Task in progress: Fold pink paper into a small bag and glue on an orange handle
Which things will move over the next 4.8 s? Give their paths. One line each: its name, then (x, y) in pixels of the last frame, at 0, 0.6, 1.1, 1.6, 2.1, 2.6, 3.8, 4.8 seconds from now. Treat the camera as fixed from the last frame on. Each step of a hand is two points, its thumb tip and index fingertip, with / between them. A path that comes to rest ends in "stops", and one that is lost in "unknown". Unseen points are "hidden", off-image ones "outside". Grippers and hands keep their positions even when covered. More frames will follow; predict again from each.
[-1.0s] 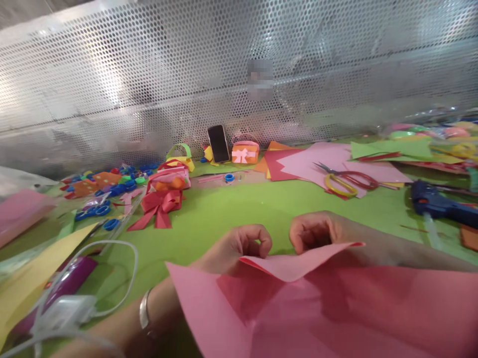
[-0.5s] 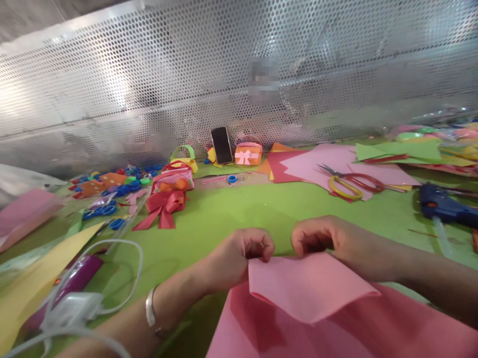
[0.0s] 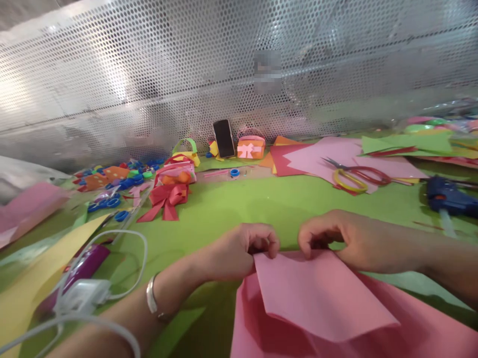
pink folded paper: (325, 313) (328, 326) (330, 323) (327, 322) (321, 319) (321, 316) (299, 327) (317, 333)
left hand: (260, 269)/(270, 261) (276, 286)/(272, 261) (281, 294)/(287, 264) (296, 303)/(290, 239) (255, 270)/(276, 235) (267, 267)/(278, 252) (244, 265)/(252, 253) (239, 265)/(245, 265)
right hand: (322, 264)/(312, 265) (345, 271)/(314, 286) unknown

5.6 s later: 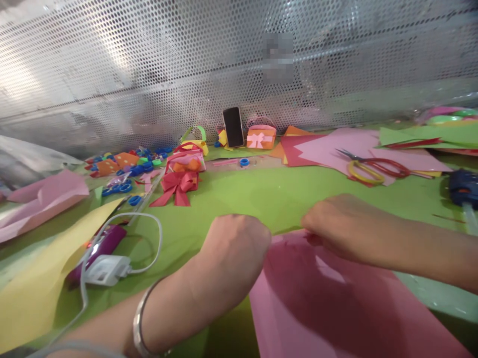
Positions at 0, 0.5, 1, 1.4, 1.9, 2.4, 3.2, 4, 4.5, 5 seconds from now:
pink folded paper: (332, 306) (321, 307) (326, 301) (322, 285) (320, 275) (318, 278) (321, 285) (309, 289) (311, 290) (315, 296)
left hand: (254, 245)/(250, 261) (275, 248)/(266, 249) (281, 232)/(280, 239) (279, 233)/(280, 242) (282, 226)/(274, 223) (278, 231)/(275, 234) (315, 233)/(298, 241) (314, 233)/(301, 244) (273, 229)/(270, 236) (284, 232)/(281, 241)
right hand: (321, 232)/(328, 245) (309, 234)/(318, 242) (338, 229)/(335, 237) (324, 230)/(324, 236) (332, 211)/(330, 227) (320, 216)/(326, 228) (324, 217)/(341, 231) (337, 230)/(340, 243) (338, 228)/(339, 240) (320, 233)/(322, 246)

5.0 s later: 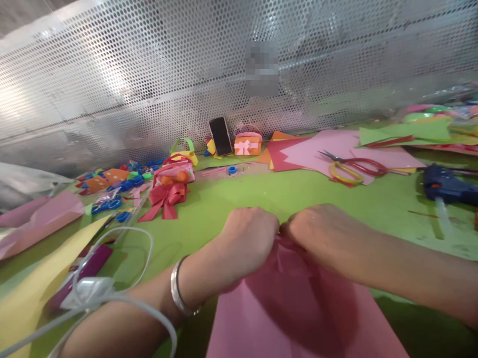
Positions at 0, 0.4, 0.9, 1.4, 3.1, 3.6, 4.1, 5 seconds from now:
pink folded paper: (299, 306) (301, 312) (305, 321) (298, 320) (287, 151) (270, 161) (276, 171) (271, 169)
left hand: (267, 241)/(265, 250) (257, 236)/(260, 253) (264, 241)/(265, 259) (265, 295)/(256, 296) (293, 214)/(278, 185) (261, 206)/(263, 188) (254, 191)/(251, 186) (248, 196)/(248, 188)
right hand: (303, 240)/(304, 253) (303, 241)/(300, 256) (305, 245)/(306, 263) unknown

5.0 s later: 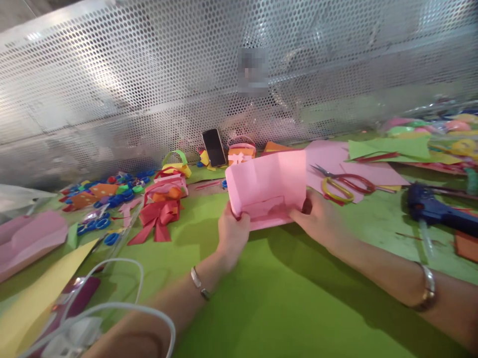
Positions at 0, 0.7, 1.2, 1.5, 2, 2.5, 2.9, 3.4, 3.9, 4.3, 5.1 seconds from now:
pink folded paper: (267, 189) (263, 195) (261, 196) (259, 193) (263, 191) (268, 190) (268, 190) (266, 196) (270, 194) (290, 201) (287, 216)
left hand: (245, 216)/(245, 207) (249, 219)/(251, 210) (248, 222)/(251, 209) (246, 224)/(247, 205) (250, 223)/(249, 203) (251, 221)/(249, 203) (253, 213)/(252, 208) (252, 216)/(254, 211) (244, 217)/(245, 209) (253, 221)/(253, 211) (276, 265)/(263, 234)
right hand: (289, 210)/(294, 207) (285, 207)/(285, 209) (285, 208)/(285, 209) (284, 203)/(285, 207) (287, 194)/(293, 209) (285, 198)/(292, 205) (285, 204)/(291, 208) (287, 210)/(291, 215) (292, 199)/(296, 194) (266, 246)/(271, 234) (298, 255)/(279, 258)

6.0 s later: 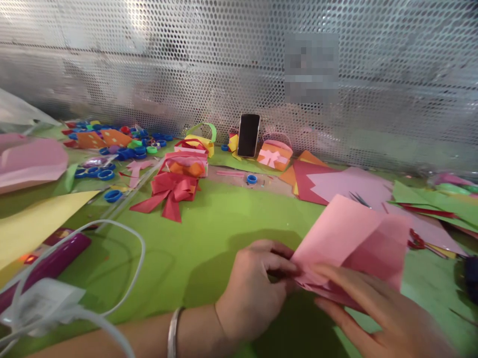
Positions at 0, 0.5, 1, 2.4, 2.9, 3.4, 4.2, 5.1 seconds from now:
pink folded paper: (350, 249) (331, 242) (340, 234) (346, 237) (311, 213) (319, 219) (319, 236) (314, 235)
left hand: (302, 287)/(309, 279) (290, 274)/(299, 269) (321, 296)/(313, 278) (293, 256)/(281, 251) (284, 247)/(270, 233) (295, 253)/(275, 241) (297, 273)/(292, 261) (297, 277)/(302, 269)
right hand: (326, 293)/(313, 275) (329, 290)/(317, 289) (322, 273)/(331, 270) unknown

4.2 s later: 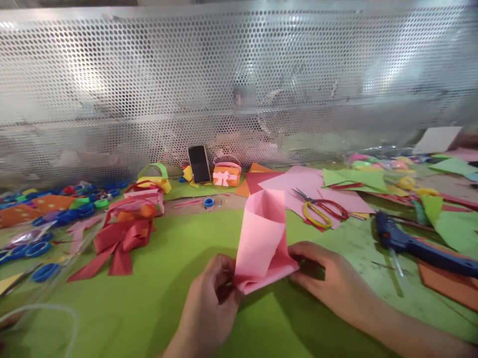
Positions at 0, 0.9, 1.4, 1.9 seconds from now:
pink folded paper: (264, 244) (255, 245) (251, 247) (258, 246)
left hand: (246, 288)/(243, 277) (249, 292)/(254, 282) (247, 293)/(250, 282) (259, 308)/(258, 295)
right hand: (292, 270)/(281, 257) (287, 282)/(293, 273) (285, 285)/(276, 282) (292, 276)/(300, 278)

